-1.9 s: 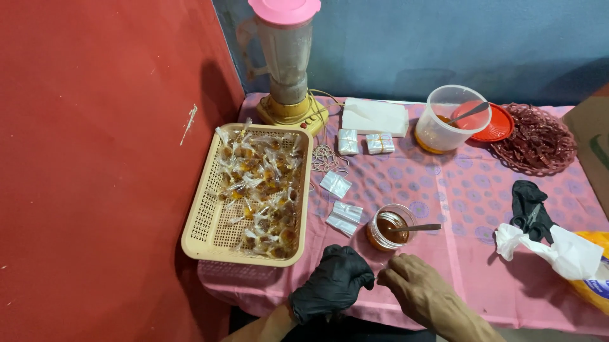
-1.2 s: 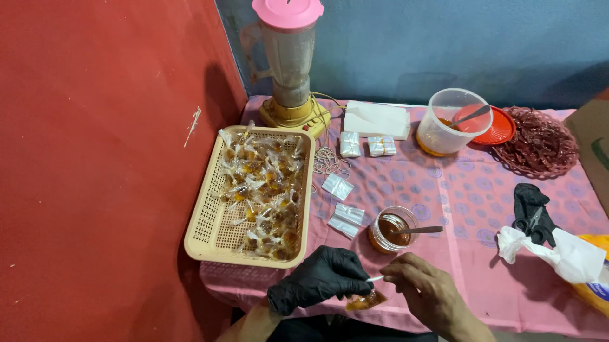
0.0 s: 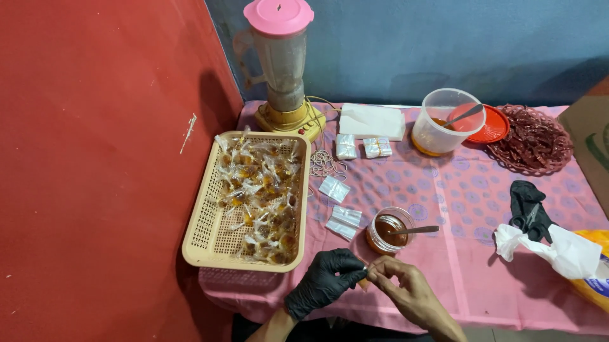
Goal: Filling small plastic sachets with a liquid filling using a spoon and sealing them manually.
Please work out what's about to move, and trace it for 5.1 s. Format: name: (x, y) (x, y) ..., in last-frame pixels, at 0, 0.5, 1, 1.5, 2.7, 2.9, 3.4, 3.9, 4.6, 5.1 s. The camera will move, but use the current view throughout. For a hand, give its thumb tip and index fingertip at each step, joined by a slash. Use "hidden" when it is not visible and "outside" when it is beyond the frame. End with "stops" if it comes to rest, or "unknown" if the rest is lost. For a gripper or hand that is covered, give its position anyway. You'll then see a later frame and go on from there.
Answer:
knotted sachet of amber liquid: (364, 281) (365, 299) (363, 300) (366, 306) (362, 290) (363, 293) (368, 289) (361, 281) (363, 281) (353, 271)
left hand: (364, 269)/(366, 270) (366, 283)/(366, 281) (366, 284)/(363, 281) (368, 292)/(364, 285) (360, 271)/(364, 270) (364, 274)/(367, 272) (364, 275)/(365, 271) (362, 269)/(359, 270) (365, 274)/(360, 271) (360, 265)/(359, 262)
right hand: (370, 273)/(367, 281) (368, 284)/(374, 289) (369, 285)/(373, 289) (370, 287)/(374, 294) (367, 282)/(378, 253) (369, 279)/(379, 252) (371, 271)/(368, 274) (368, 265)/(364, 269) (370, 266)/(366, 272) (364, 267)/(361, 263)

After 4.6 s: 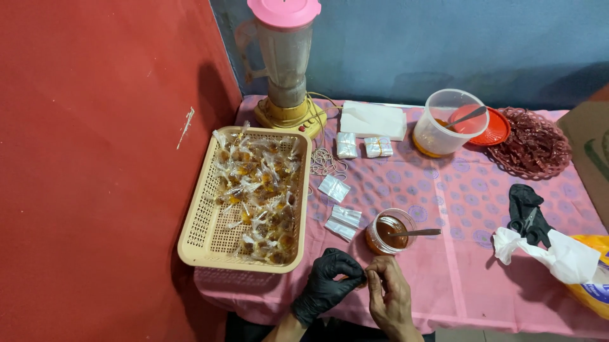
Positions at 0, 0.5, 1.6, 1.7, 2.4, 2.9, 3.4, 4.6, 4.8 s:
knotted sachet of amber liquid: (363, 282) (353, 272) (249, 240) (251, 239) (275, 244) (278, 254) stops
stack of flat empty plastic sachets: (344, 222) (344, 222) (344, 222) (344, 222) (344, 222) (346, 224) (344, 226) (335, 227) (331, 227)
left hand: (366, 276)/(361, 273) (362, 267)/(361, 265) (252, 234)/(252, 226) (253, 233)/(254, 226) (283, 233)/(282, 225) (334, 245)/(334, 227) (332, 244)/(335, 240) (329, 245)/(333, 227) (326, 246)/(334, 232)
right hand: (372, 269)/(368, 275) (366, 270)/(363, 265) (275, 237)/(272, 232) (273, 240)/(270, 236) (315, 230)/(315, 212) (341, 253)/(335, 235) (348, 251)/(341, 239) (333, 246)/(326, 245) (336, 247)/(327, 247)

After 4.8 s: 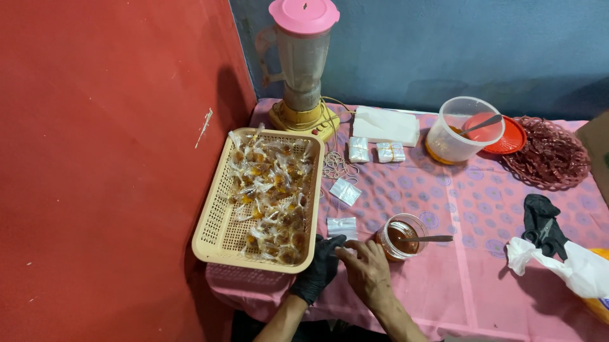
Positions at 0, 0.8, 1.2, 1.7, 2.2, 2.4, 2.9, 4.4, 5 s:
clear plastic sachet: (348, 250) (375, 269) (366, 273) (369, 279) (372, 284) (373, 288) (376, 282) (368, 280) (374, 278)
left hand: (336, 249)/(344, 236) (368, 277)/(367, 268) (357, 265)/(357, 266) (349, 263)/(353, 261) (350, 268)/(353, 261) (352, 269)/(357, 262) (353, 267)/(355, 257) (359, 274)/(359, 273) (370, 281)/(360, 275)
right hand: (347, 251)/(338, 249) (391, 257)/(370, 276) (429, 263)/(367, 267) (417, 263)/(390, 264) (415, 265)/(394, 266) (438, 265)/(391, 267) (403, 274)/(406, 292) (383, 279)/(385, 287) (379, 278)/(388, 267)

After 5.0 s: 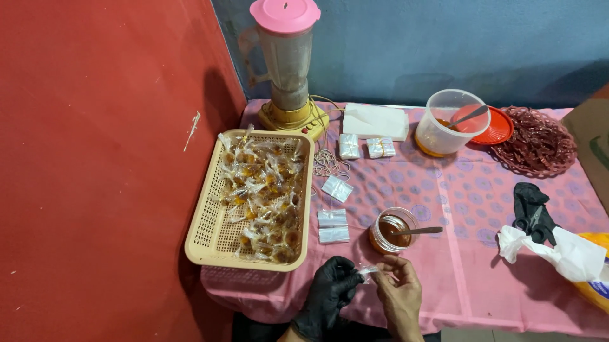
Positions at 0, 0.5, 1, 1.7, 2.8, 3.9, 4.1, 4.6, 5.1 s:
clear plastic sachet: (366, 273) (357, 277) (356, 270) (351, 269) (347, 273) (366, 274) (370, 271) (367, 264) (371, 269)
left hand: (362, 275)/(352, 270) (351, 269)/(347, 260) (347, 273)/(344, 262) (347, 267)/(340, 256) (346, 264)/(341, 270) (359, 262)/(360, 265) (361, 269)/(367, 267) (361, 259)/(361, 255) (362, 259)/(362, 251)
right hand: (371, 272)/(380, 261) (366, 280)/(367, 263) (362, 272)/(371, 260) (362, 274)/(357, 262) (355, 279)/(358, 284) (369, 267)/(369, 263) (373, 265)/(375, 260) (371, 270)/(363, 267) (371, 271)/(368, 269)

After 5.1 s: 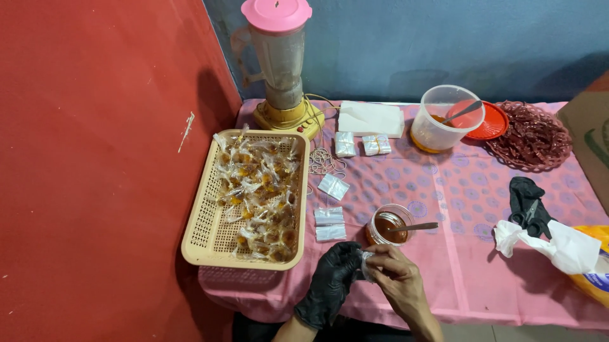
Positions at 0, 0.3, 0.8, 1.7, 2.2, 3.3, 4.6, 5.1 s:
clear plastic sachet: (366, 265) (363, 265) (367, 264) (365, 261) (357, 252) (357, 242) (361, 231) (368, 230)
long metal spoon: (411, 227) (411, 227) (411, 227) (411, 227) (409, 223) (422, 228) (434, 222) (444, 217)
left hand: (357, 256)/(357, 248) (350, 254)/(356, 254) (360, 255)/(365, 254) (354, 251)/(357, 247) (350, 245)/(356, 238) (360, 251)/(359, 228) (354, 226)/(358, 219) (360, 223)/(366, 218)
right hand: (367, 267)/(363, 265) (361, 273)/(361, 271) (364, 271)/(365, 269) (399, 254)/(401, 264) (417, 220)/(412, 215) (454, 218)/(438, 218) (482, 213)/(465, 216) (499, 205)/(481, 211)

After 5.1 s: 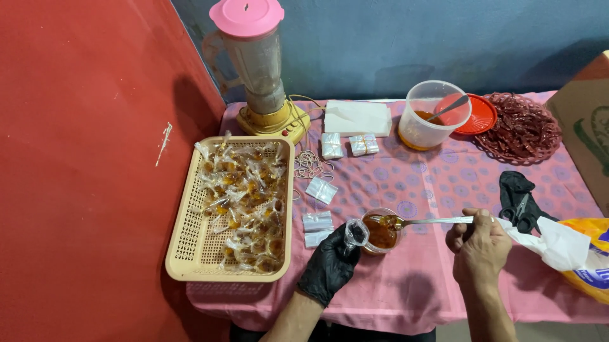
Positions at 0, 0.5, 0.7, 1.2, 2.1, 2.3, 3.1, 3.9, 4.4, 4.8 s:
clear plastic sachet: (355, 235) (369, 234) (369, 234) (370, 235) (345, 234) (345, 233) (347, 232) (380, 228) stops
long metal spoon: (429, 220) (420, 225) (417, 231) (412, 238) (393, 232) (403, 232) (412, 226) (451, 207) (449, 219) (448, 228)
left hand: (347, 228)/(353, 222) (363, 228)/(373, 218) (369, 240)/(371, 219) (374, 249)/(372, 221) (339, 230)/(343, 221) (338, 228)/(340, 223) (341, 233)/(344, 221) (373, 221)/(384, 217) (374, 227)/(382, 216) (372, 227)/(380, 216)
right hand: (484, 207)/(466, 213) (476, 213)/(454, 216) (468, 227)/(447, 226) (462, 245)/(442, 238) (420, 228)/(407, 229) (438, 223)/(422, 226) (458, 215)/(441, 220) (523, 180)/(497, 191) (521, 201)/(492, 211) (515, 217)/(489, 226)

